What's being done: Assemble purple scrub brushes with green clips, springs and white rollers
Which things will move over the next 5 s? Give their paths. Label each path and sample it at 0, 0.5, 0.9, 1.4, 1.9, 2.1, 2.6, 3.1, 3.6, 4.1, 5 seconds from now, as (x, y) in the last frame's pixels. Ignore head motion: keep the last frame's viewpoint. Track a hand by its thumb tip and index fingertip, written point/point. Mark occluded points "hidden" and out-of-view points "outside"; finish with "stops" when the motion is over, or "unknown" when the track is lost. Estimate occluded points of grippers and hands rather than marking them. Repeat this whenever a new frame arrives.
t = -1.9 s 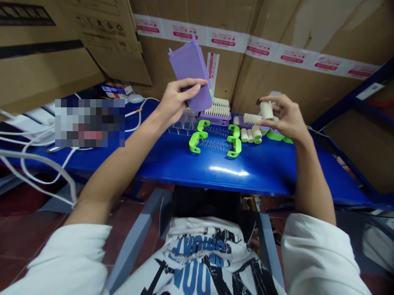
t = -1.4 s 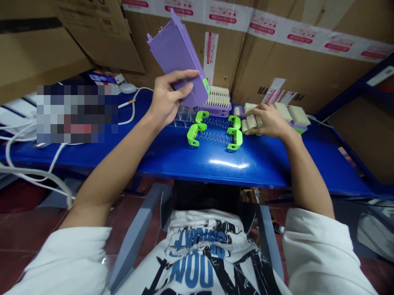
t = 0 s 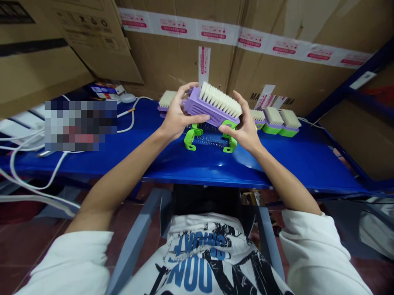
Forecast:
purple scrub brush: (212, 105) (214, 102) (215, 102) (215, 105) (218, 113) (217, 115) (218, 117) (214, 104) (213, 105) (215, 108) (212, 103)
green clip: (229, 125) (232, 120) (232, 123) (238, 125) (235, 137) (237, 140) (233, 143) (231, 122) (231, 126) (233, 127) (243, 120)
left hand: (207, 124)/(196, 87) (204, 122)/(195, 85) (205, 124)/(194, 85) (207, 125)/(196, 87) (198, 133)/(200, 92) (198, 136)/(202, 94) (200, 136)/(206, 97) (202, 128)/(195, 89) (201, 128)/(194, 88) (201, 129)/(197, 91) (196, 126)/(192, 89)
right hand: (209, 130)/(229, 83) (212, 124)/(232, 76) (209, 130)/(230, 81) (212, 133)/(227, 86) (238, 147)/(229, 104) (245, 148)/(230, 107) (253, 127)/(232, 112) (222, 130)/(225, 101) (223, 132)/(227, 105) (226, 134)/(224, 109) (236, 135)/(233, 102)

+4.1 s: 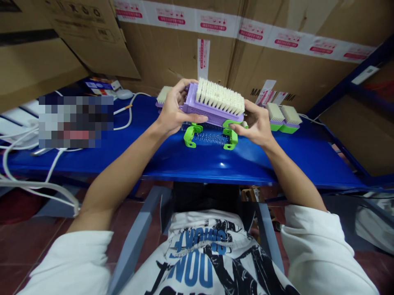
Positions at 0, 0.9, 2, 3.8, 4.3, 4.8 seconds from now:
purple scrub brush: (215, 103) (211, 99) (180, 75) (241, 97) (242, 100) (242, 101)
green clip: (234, 124) (243, 116) (233, 118) stops
left hand: (202, 126)/(196, 86) (197, 122)/(192, 84) (180, 83)/(167, 69) unknown
right hand: (227, 131)/(225, 104) (237, 131)/(234, 98) (230, 127)/(227, 115) (241, 101)/(245, 92) (240, 100)/(243, 97) (243, 101)/(246, 90)

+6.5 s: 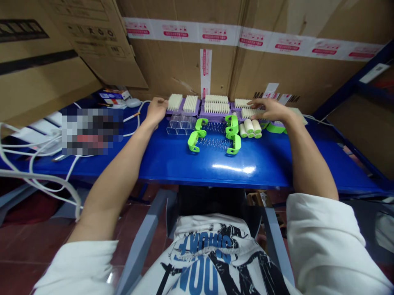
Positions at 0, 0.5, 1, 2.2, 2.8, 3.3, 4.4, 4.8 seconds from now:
purple scrub brush: (254, 115) (254, 111) (258, 97) hidden (253, 94) (252, 96) (218, 112) (216, 110)
green clip: hidden hidden hidden hidden (261, 117) (260, 118) (232, 131) (237, 126)
white roller with green ends: hidden hidden (242, 96) hidden (227, 84) (225, 86) (188, 111) (186, 110)
clear plastic cover: (182, 120) (182, 120) (182, 120) (174, 103) (179, 110) (178, 110) hidden hidden
right hand: (249, 119)/(246, 106) (250, 115)/(246, 103) (258, 91)/(259, 80) unknown

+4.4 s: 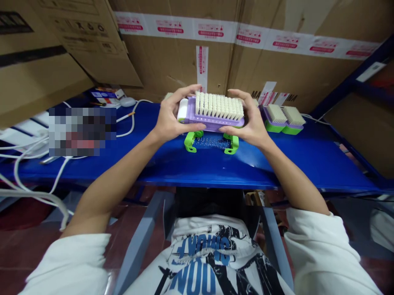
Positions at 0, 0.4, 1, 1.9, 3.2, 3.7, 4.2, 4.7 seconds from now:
purple scrub brush: (214, 111) (212, 109) (214, 104) (215, 103) (208, 102) (213, 106) (216, 107) (212, 105)
green clip: (229, 131) (234, 125) (235, 120) (244, 118) (233, 115) (230, 124) (228, 128) (238, 117)
white roller with green ends: (183, 110) (181, 109) (179, 106) (178, 104) (177, 103) (181, 109) (189, 118) (178, 108)
left hand: (203, 134)/(202, 87) (204, 128)/(200, 86) (209, 122)/(199, 79) (202, 125)/(194, 75) (190, 122)/(187, 82) (205, 130)/(191, 85) (216, 133)/(196, 95) (202, 130)/(190, 86)
right hand: (220, 137)/(223, 91) (220, 136)/(220, 90) (226, 124)/(227, 98) (230, 132)/(230, 100) (227, 123)/(230, 94) (223, 123)/(226, 94) (224, 117)/(228, 92) (222, 130)/(225, 88)

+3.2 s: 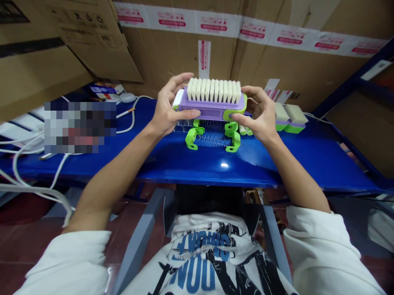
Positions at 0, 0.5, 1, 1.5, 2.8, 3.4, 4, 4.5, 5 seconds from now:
purple scrub brush: (211, 98) (215, 102) (218, 103) (214, 102) (145, 56) (153, 62) (210, 92) (249, 109) (266, 142)
green clip: (236, 111) (232, 121) (231, 125) (241, 114) (193, 101) (198, 116) stops
white roller with green ends: (179, 99) (183, 105) (191, 115) (180, 104) (115, 72) (123, 74) (177, 99) (214, 98) (254, 131)
left hand: (192, 119)/(189, 77) (207, 127)/(194, 80) (218, 130)/(199, 91) (204, 127)/(192, 81) (128, 72)/(126, 63) (139, 77)/(125, 61) (192, 111)/(191, 81) (227, 111)/(233, 93) (266, 139)/(271, 124)
right hand: (230, 120)/(233, 91) (225, 120)/(229, 90) (226, 115)/(231, 89) (224, 127)/(228, 84) (188, 112)/(189, 92) (195, 127)/(193, 109) (212, 99)/(213, 72) (250, 112)/(246, 90) (263, 134)/(265, 122)

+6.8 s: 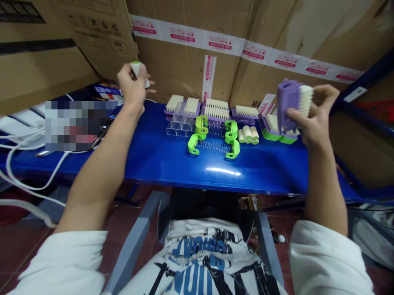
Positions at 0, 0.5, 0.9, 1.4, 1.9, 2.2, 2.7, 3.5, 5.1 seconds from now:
purple scrub brush: (294, 105) (246, 115) (244, 119) (250, 121) stops
white roller with green ends: (140, 73) (156, 99) (159, 102) (160, 102) (161, 103) (154, 94) (216, 125) (253, 131) (251, 131)
left hand: (149, 59)/(143, 69) (159, 94)/(158, 97) (164, 96)/(163, 100) (167, 98)/(164, 100) (167, 99)/(165, 101) (158, 87)/(157, 89) (223, 126)/(218, 120) (206, 101)/(206, 115) (165, 105)/(165, 107)
right hand: (287, 110)/(298, 92) (249, 126)/(246, 114) (244, 127)/(242, 116) (247, 105)/(254, 107) (245, 105)/(249, 109) (251, 104)/(250, 104) (213, 135)/(208, 109) (248, 137)/(250, 125) (244, 142)/(249, 125)

